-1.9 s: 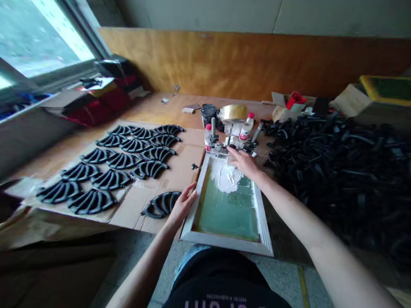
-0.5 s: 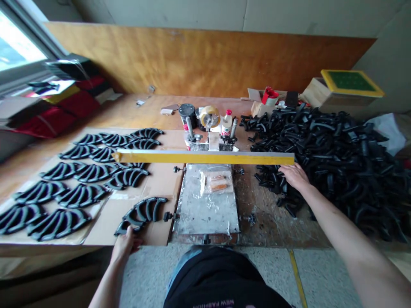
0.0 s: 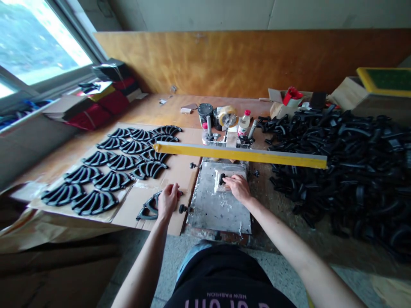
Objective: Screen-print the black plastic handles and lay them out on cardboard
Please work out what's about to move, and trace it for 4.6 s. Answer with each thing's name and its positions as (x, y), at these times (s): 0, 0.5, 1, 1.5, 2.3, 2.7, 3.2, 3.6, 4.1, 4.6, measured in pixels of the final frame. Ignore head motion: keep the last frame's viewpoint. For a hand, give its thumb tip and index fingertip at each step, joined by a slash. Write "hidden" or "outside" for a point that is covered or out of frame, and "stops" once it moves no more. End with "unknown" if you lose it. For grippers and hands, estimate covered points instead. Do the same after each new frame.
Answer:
screen-printing frame with green mesh: (236, 155) (228, 177) (224, 195) (224, 196) (237, 153) (230, 144) stops
small ink-covered squeegee: hidden hidden (227, 166) (223, 181) hidden hidden hidden hidden hidden hidden
black plastic handle: (174, 198) (174, 198) (174, 198) (174, 198) (174, 198) (174, 198) (164, 197) (164, 194) (170, 192) (172, 191)
black plastic handle: (155, 202) (155, 202) (155, 202) (155, 202) (155, 202) (155, 202) (155, 202) (151, 201) (152, 196) (152, 193)
black plastic handle: (149, 208) (149, 208) (149, 208) (149, 208) (149, 208) (149, 208) (149, 208) (143, 205) (143, 197) (143, 195)
black plastic handle: (145, 216) (145, 216) (145, 216) (145, 216) (145, 216) (145, 216) (145, 216) (135, 211) (134, 201) (134, 199)
black plastic handle: (226, 180) hidden hidden hidden (229, 180) (210, 187) (139, 230) (129, 215) (123, 207) (121, 203)
left hand: (178, 183)/(179, 188) (181, 162)/(193, 163) (199, 193)/(198, 186) (199, 192)/(197, 186) (183, 147)/(194, 149) (203, 193)/(210, 196) (137, 226)/(149, 231) (135, 212)/(143, 220) (145, 204)/(146, 202) (145, 202)/(146, 201)

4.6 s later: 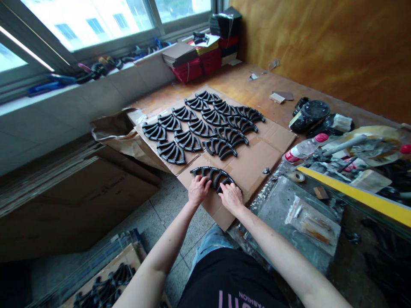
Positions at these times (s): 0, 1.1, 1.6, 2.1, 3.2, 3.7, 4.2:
screen-printing frame with green mesh: (365, 195) (365, 195) (365, 195) (365, 195) (365, 195) (401, 229) (352, 269)
black plastic handle: (231, 182) (230, 195) stops
black plastic handle: (223, 179) (223, 177) (211, 169) (218, 176) stops
black plastic handle: (216, 175) (217, 172) (207, 164) (212, 170) stops
black plastic handle: (210, 173) (211, 168) (203, 159) (207, 166) stops
black plastic handle: (204, 173) (204, 166) (198, 158) (204, 166) stops
black plastic handle: (196, 174) (197, 166) (195, 159) (205, 172) stops
black plastic handle: hidden hidden hidden hidden (319, 228) (311, 219) hidden
left hand: (210, 181)/(208, 179) (218, 184)/(213, 173) (208, 174)/(201, 162) unknown
right hand: (220, 194)/(221, 185) (229, 197)/(225, 189) (298, 229)/(292, 220) outside (327, 238)/(318, 227) (304, 225)/(310, 212) unknown

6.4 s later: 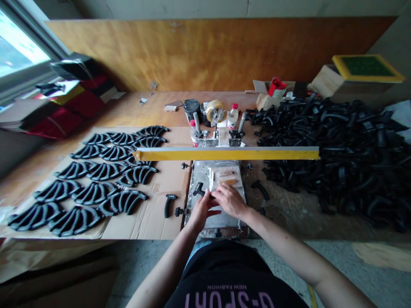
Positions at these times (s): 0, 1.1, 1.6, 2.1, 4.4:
screen-printing frame with green mesh: (225, 154) (225, 154) (223, 187) (220, 190) (224, 151)
black plastic handle: (203, 192) hidden hidden (164, 206) (164, 206)
black plastic handle: (261, 189) (220, 176) hidden hidden (161, 213)
left hand: (207, 189)/(213, 193) (168, 163)/(176, 164) (172, 176)/(185, 177) (194, 193)/(191, 185) (163, 203)/(163, 211)
right hand: (217, 194)/(215, 191) (222, 181)/(217, 177) (242, 162)/(243, 161) (222, 160)/(221, 157) (262, 170)/(259, 167)

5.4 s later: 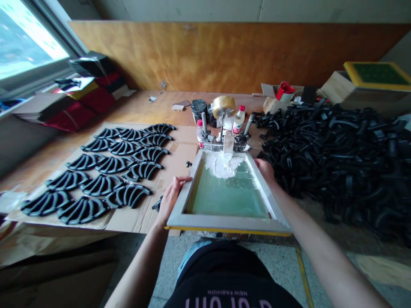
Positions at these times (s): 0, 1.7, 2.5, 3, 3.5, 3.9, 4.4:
screen-printing frame with green mesh: (226, 189) (234, 158) (233, 152) (233, 152) (227, 186) (224, 191) (224, 192)
small ink-covered squeegee: hidden hidden hidden hidden hidden (224, 160) (221, 178)
black plastic handle: hidden (228, 178) (153, 214) stops
left hand: (179, 178)/(191, 178) (176, 149)/(188, 147) (158, 217)/(161, 225) (173, 170)/(177, 173) (182, 174)/(192, 175) (196, 194)/(194, 187) (196, 194)/(194, 187)

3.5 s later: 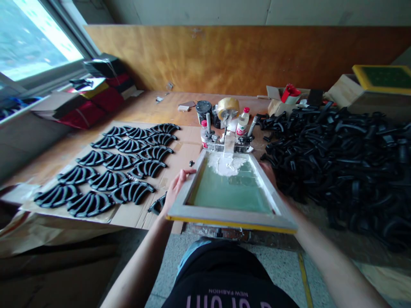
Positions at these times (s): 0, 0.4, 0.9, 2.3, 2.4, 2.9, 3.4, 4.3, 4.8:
screen-printing frame with green mesh: (229, 187) (226, 191) (225, 192) (259, 140) stops
small ink-covered squeegee: hidden (227, 160) (224, 178) hidden hidden hidden hidden hidden hidden
black plastic handle: (177, 195) (177, 195) (177, 195) (177, 195) (177, 195) (172, 191) (170, 191) (169, 189) (167, 189)
black plastic handle: (171, 198) (171, 198) (171, 198) (171, 198) (171, 198) (165, 198) (163, 196) (161, 193) (160, 192)
black plastic handle: (161, 204) (161, 204) (161, 204) (161, 204) (161, 204) (161, 204) (158, 202) (157, 199) (154, 197)
black plastic handle: (155, 209) (155, 209) (155, 209) (155, 209) (155, 209) (153, 210) (151, 208) (149, 205) (147, 203)
black plastic handle: hidden hidden hidden (162, 212) (141, 219) (136, 218) (135, 215) (134, 213) (132, 211)
left hand: (186, 172)/(195, 174) (198, 193)/(197, 186) (198, 193)/(197, 186) (166, 208)/(176, 216) (153, 215)/(163, 223) (151, 215)/(159, 228) (151, 214)/(160, 223) (152, 212)/(160, 221) (148, 211)/(160, 221)
right hand: (254, 167)/(249, 160) (228, 164)/(226, 161) (231, 180)/(224, 182) (182, 208)/(182, 204) (176, 205)/(177, 202) (171, 204)/(172, 198) (171, 202)/(172, 197) (171, 201)/(173, 196) (159, 217)/(158, 205)

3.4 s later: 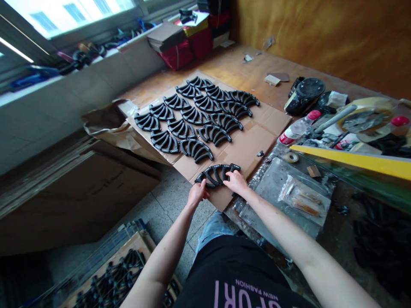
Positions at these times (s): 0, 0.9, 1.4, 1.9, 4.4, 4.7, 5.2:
black plastic handle: (230, 170) (232, 169) (231, 169) (255, 137) hidden (293, 120) (293, 120)
black plastic handle: (223, 172) (224, 170) (224, 168) (248, 133) hidden (289, 117) (289, 117)
black plastic handle: (216, 174) (217, 171) (217, 169) (241, 133) hidden (283, 114) (283, 114)
black plastic handle: (209, 176) (210, 174) (210, 171) (234, 133) hidden (278, 112) (278, 112)
black plastic handle: (202, 180) (203, 177) (202, 175) (226, 132) hidden (273, 112) (273, 112)
black plastic handle: hidden hidden hidden hidden outside (376, 230) (308, 199)
left hand: (205, 179)/(208, 191) (207, 179)/(209, 189) (205, 176)/(210, 190) (222, 176)/(222, 181) unknown
right hand: (226, 181)/(227, 175) (226, 179)/(228, 176) (211, 187)/(213, 176) (232, 149)/(237, 143) outside (372, 234)/(382, 230) (305, 206)/(309, 196)

